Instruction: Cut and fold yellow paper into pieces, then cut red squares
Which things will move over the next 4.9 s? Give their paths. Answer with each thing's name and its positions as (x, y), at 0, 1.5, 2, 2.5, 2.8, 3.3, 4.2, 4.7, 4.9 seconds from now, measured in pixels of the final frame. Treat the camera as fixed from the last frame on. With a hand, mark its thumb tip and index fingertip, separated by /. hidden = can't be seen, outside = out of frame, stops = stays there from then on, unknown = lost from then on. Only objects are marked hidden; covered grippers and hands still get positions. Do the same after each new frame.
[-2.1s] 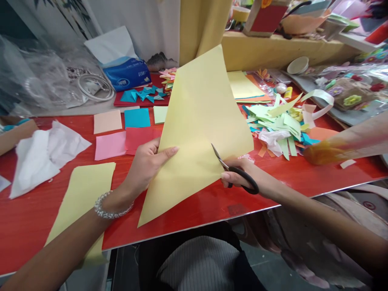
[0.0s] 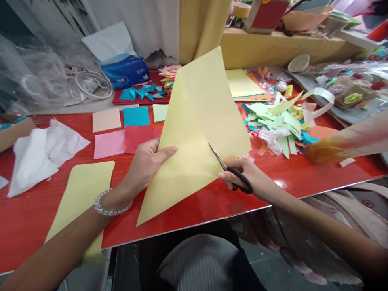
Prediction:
large yellow paper sheet: (193, 143) (194, 151) (196, 158) (196, 161) (196, 161) (196, 162) (196, 165) stops
left hand: (179, 147)/(179, 143) (182, 151)/(183, 146) (185, 158)/(186, 154) (186, 159)/(187, 155) (186, 159)/(188, 154) (186, 157)/(187, 154) (188, 159)/(188, 157) (189, 162)/(188, 161) (189, 162)/(188, 161)

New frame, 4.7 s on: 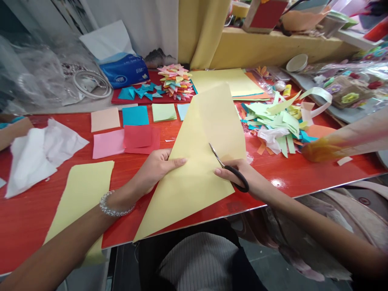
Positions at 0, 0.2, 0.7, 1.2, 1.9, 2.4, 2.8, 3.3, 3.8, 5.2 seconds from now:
large yellow paper sheet: (196, 167) (197, 168) (197, 169) (197, 173) (197, 174) (198, 179) (197, 180) (198, 184) (196, 185) (192, 194)
left hand: (189, 161)/(188, 160) (189, 161)/(188, 161) (190, 164)/(190, 161) (191, 167)/(193, 163) (192, 167)/(193, 164) (194, 170)/(196, 166) (193, 170)/(195, 167) (195, 174)/(197, 171) (196, 175)/(198, 172) (196, 184)/(202, 177)
right hand: (212, 172)/(229, 182) (212, 172)/(230, 180) (210, 174)/(229, 180) (211, 172)/(225, 181) (211, 174)/(227, 180) (211, 170)/(224, 179) stops

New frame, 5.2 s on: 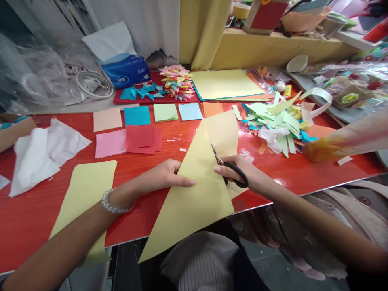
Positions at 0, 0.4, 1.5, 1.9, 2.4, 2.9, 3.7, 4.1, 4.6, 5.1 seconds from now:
black-handled scissors: (227, 166) (218, 176) (217, 176) (214, 176) (212, 176) (212, 176) (209, 173) (209, 172) (207, 172) (205, 172)
large yellow paper sheet: (194, 192) (193, 209) (194, 212) (194, 214) (193, 214) (192, 216) (190, 221) (190, 216) (190, 219) (192, 222)
single yellow paper strip: (226, 141) (215, 149) (216, 146) (215, 148) (213, 149) (213, 151) (212, 156) stops
left hand: (198, 183)/(204, 176) (197, 164)/(196, 166) (193, 163)/(194, 167) (195, 165)/(196, 169) (195, 164)/(195, 169) (195, 166)/(195, 172) (197, 169)/(196, 176) (193, 160)/(195, 167) (192, 160)/(195, 168) (192, 160)/(191, 170)
right hand: (209, 173)/(223, 178) (201, 189)/(213, 190) (200, 188)/(210, 190) (196, 187)/(208, 190) (196, 186)/(217, 186) (195, 184)/(212, 189) (191, 181)/(205, 186) (190, 178)/(207, 185) (188, 179)/(201, 186) (190, 179)/(205, 186)

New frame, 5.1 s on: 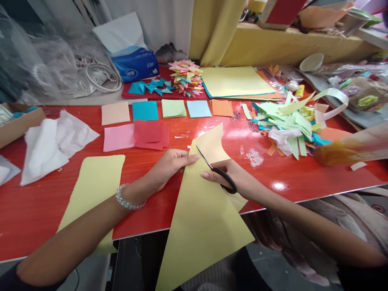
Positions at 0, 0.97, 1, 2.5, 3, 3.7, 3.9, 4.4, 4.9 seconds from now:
black-handled scissors: (216, 171) (215, 168) (215, 168) hidden (283, 142) (303, 163) (309, 170) stops
large yellow paper sheet: (201, 220) (201, 225) (200, 225) (196, 208) (195, 209) (201, 188) (212, 192) (224, 179) (217, 186)
single yellow paper strip: (218, 154) (219, 156) (219, 156) (248, 161) stops
left hand: (203, 157)/(201, 168) (204, 160)/(200, 172) (204, 160)/(200, 172) (186, 150)/(197, 135) (187, 159)/(199, 153) (184, 145)/(184, 146) (189, 153)/(188, 157) (184, 157)/(193, 160) (191, 163)/(202, 160)

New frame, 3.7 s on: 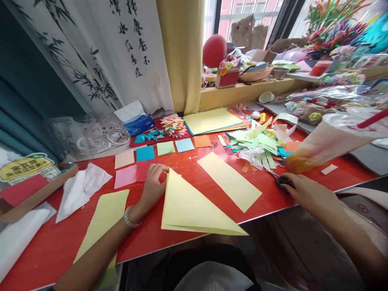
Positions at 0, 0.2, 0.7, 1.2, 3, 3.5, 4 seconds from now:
black-handled scissors: (273, 176) (280, 181) stops
large yellow paper sheet: (191, 210) (201, 212) (208, 198) (205, 206) (200, 198) stops
stack of yellow paper strips: (103, 226) (103, 226) (103, 226) (103, 226) (97, 249) (103, 231) (109, 214)
left hand: (171, 175)/(170, 175) (175, 181)/(174, 184) (172, 184)/(181, 185) (179, 188)/(188, 185) (109, 208)/(101, 208) unknown

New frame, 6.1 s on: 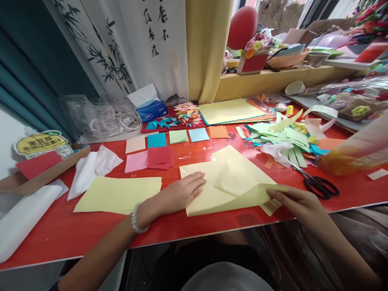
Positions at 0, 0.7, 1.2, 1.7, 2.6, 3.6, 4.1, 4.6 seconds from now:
large yellow paper sheet: (221, 191) (219, 208) (223, 181) (217, 178) stops
left hand: (203, 190)/(208, 180) (197, 185)/(204, 184) (189, 166)/(201, 169) (201, 186)/(207, 172) (208, 198)/(213, 181) (207, 195)/(211, 183) (207, 196)/(210, 185) (208, 197)/(210, 185)
right hand: (269, 194)/(259, 191) (260, 196)/(249, 202) (252, 170)/(248, 174) (241, 166)/(243, 170) (228, 211)/(217, 184) (228, 218)/(216, 184) stops

